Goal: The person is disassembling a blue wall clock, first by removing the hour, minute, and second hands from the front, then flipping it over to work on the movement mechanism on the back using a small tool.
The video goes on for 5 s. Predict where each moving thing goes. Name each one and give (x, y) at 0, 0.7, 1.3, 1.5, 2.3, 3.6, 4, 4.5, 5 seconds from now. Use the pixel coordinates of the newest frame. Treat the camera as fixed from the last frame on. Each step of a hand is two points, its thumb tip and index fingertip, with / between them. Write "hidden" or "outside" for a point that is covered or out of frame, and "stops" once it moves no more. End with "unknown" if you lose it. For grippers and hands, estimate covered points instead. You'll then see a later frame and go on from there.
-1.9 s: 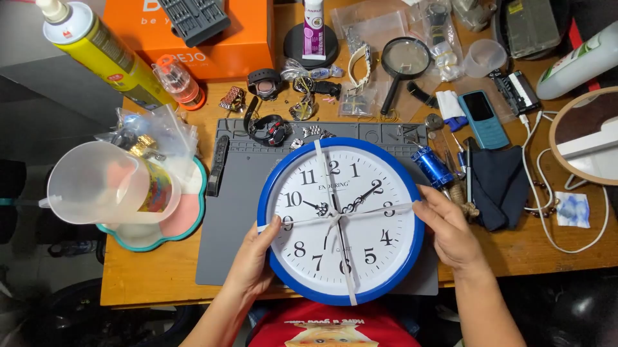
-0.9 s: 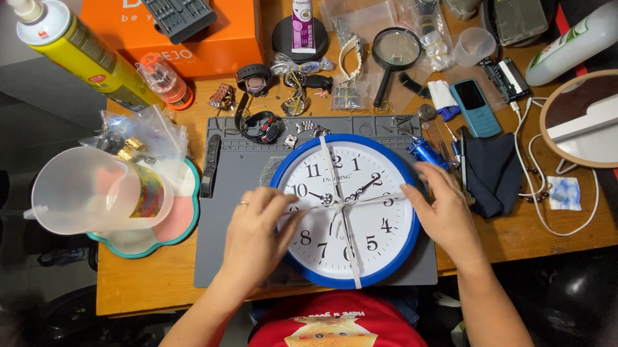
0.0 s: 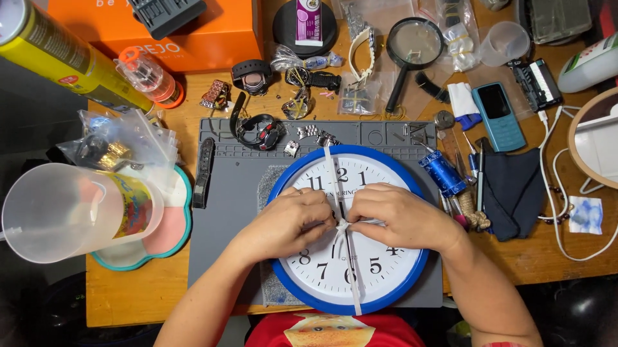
left hand: (331, 226)/(322, 230) (330, 237)/(329, 226) (333, 231)/(331, 223) (333, 229)/(327, 227) (333, 227)/(323, 225) (313, 188)/(289, 153) (305, 190)/(312, 190) (320, 216)/(331, 206) (316, 231)/(315, 230)
right hand: (353, 222)/(348, 224) (347, 225)/(346, 230) (348, 228)/(345, 230) (356, 216)/(355, 222) (368, 203)/(351, 207) (360, 193)/(352, 179) (356, 210)/(347, 203) (345, 214)/(334, 218) (341, 218)/(337, 220)

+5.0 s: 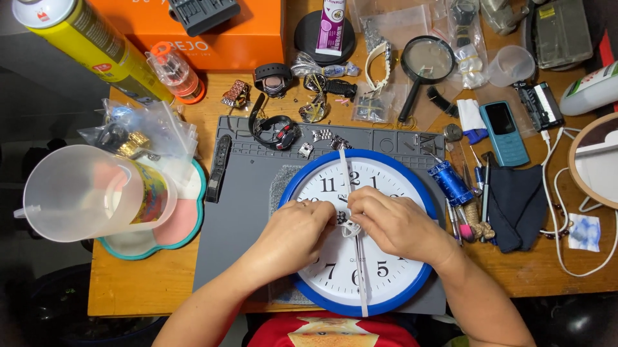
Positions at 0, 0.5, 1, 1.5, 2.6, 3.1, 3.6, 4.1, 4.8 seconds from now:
white shoelace: (350, 227) (350, 228) (349, 227) (351, 224) (351, 228) (354, 229) (360, 228) (360, 226) (367, 228)
left hand: (329, 227)/(327, 227) (338, 232)/(339, 220) (332, 233)/(333, 226) (334, 232)/(337, 221) (336, 229)/(335, 221) (351, 242)/(343, 233) (337, 245)/(343, 244) (340, 274)/(354, 277) (362, 226)/(362, 226)
right hand: (356, 215)/(352, 216) (357, 228)/(366, 234) (345, 246)/(363, 235) (378, 227)/(382, 227) (371, 236)/(354, 230) (372, 244)/(362, 248) (382, 243)/(380, 243) (373, 235)/(370, 223) (385, 228)/(391, 233)

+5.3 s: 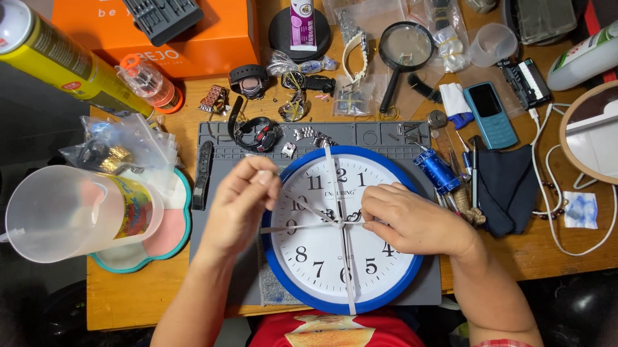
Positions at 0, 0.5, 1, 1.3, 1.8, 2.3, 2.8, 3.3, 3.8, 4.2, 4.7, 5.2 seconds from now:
blue wall clock: (344, 229) (344, 229) (344, 229) (344, 229) (344, 229) (344, 229) (344, 229) (338, 207) (336, 197) stops
white shoelace: (339, 223) (341, 223) (336, 226) (329, 225) (332, 225) (345, 220) (339, 222) (334, 204) (332, 194) (330, 191) (326, 183) (329, 188)
left hand: (265, 174)/(274, 168) (314, 241)/(318, 212) (314, 232)/(317, 216) (304, 224)/(315, 214) (302, 218)/(316, 216) (340, 219)/(336, 219) (200, 164)/(206, 156) (274, 164)/(266, 158) (320, 206)/(319, 181) (316, 192)/(319, 186) (310, 179)/(325, 162) (313, 175)/(326, 175)
right hand: (369, 222)/(372, 229) (369, 221)/(372, 228) (363, 222)/(357, 222) (327, 229)/(320, 227) (522, 334)/(489, 314) (368, 228)/(358, 217) (370, 178)/(368, 167) (385, 147)/(383, 134) (362, 163)/(357, 148) (329, 200)/(328, 186) (328, 189)/(326, 187) (389, 231)/(377, 216)

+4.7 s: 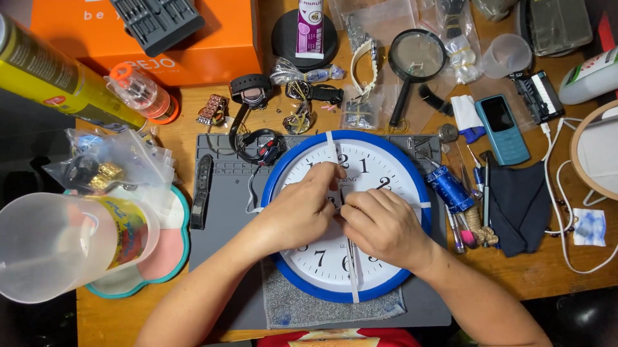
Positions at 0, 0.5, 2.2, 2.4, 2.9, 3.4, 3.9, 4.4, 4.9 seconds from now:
white shoelace: (342, 206) (345, 211) (348, 222) (346, 214) (346, 211) (347, 212) (347, 212) (336, 209) (341, 215)
left hand: (325, 203)/(340, 183) (327, 197)/(340, 196) outside (326, 225)/(332, 215) (332, 202)/(332, 197) (328, 206)/(331, 204) (318, 214)/(324, 212) (322, 186)/(331, 187) (319, 187)/(330, 193)
right hand: (344, 213)/(342, 212) (412, 262)/(397, 243) (403, 190)/(410, 199) (386, 198)/(385, 199) (375, 200)/(375, 203) (373, 198)/(374, 202) (370, 200)/(370, 202) (335, 222)/(327, 216) (383, 288)/(372, 273)

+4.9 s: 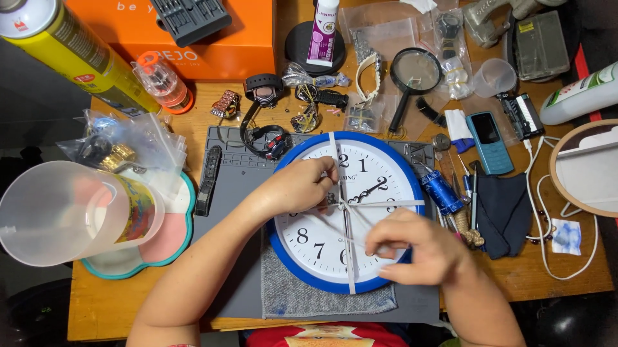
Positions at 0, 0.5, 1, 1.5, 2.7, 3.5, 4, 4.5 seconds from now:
white shoelace: (344, 205) (344, 204) (343, 203) (344, 204) (340, 202) (346, 211) (363, 221) (352, 211)
left hand: (323, 180)/(333, 186) (328, 181)/(333, 190) (327, 181)/(334, 190) (327, 186)/(337, 183) (321, 195)/(331, 190) (322, 207)/(326, 197) (329, 336)/(359, 326) (339, 211)/(333, 205)
right hand: (380, 271)/(371, 257) (338, 212)/(334, 171) (355, 195)/(348, 175) (372, 205)/(368, 202) (354, 203)/(336, 198) (358, 200)/(345, 188) (352, 244)/(353, 200) (480, 267)/(452, 267)

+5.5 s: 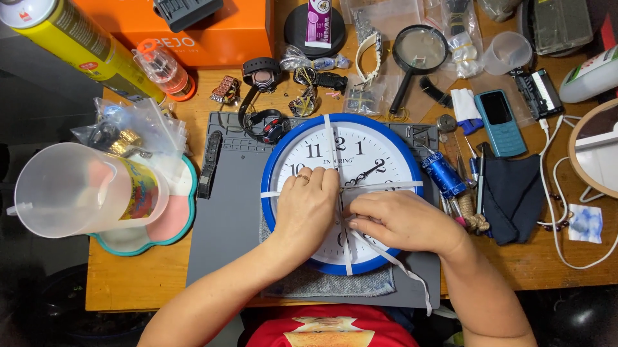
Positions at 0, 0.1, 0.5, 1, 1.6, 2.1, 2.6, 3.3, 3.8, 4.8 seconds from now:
white shoelace: (343, 200) (344, 200) (341, 197) (341, 198) (335, 188) (334, 193) (339, 191) (338, 185) (354, 183) (370, 189)
left hand: (324, 186)/(327, 189) (323, 186)/(328, 188) (328, 188)/(328, 168) unknown
right hand: (354, 220)/(347, 221) (354, 219)/(347, 219) (354, 215)/(343, 212) (345, 221)/(327, 215) (370, 104)/(365, 109) (351, 105)/(346, 110) (355, 112)/(351, 114) (364, 129)/(355, 109) (423, 247)/(405, 212) (423, 206)/(418, 185)

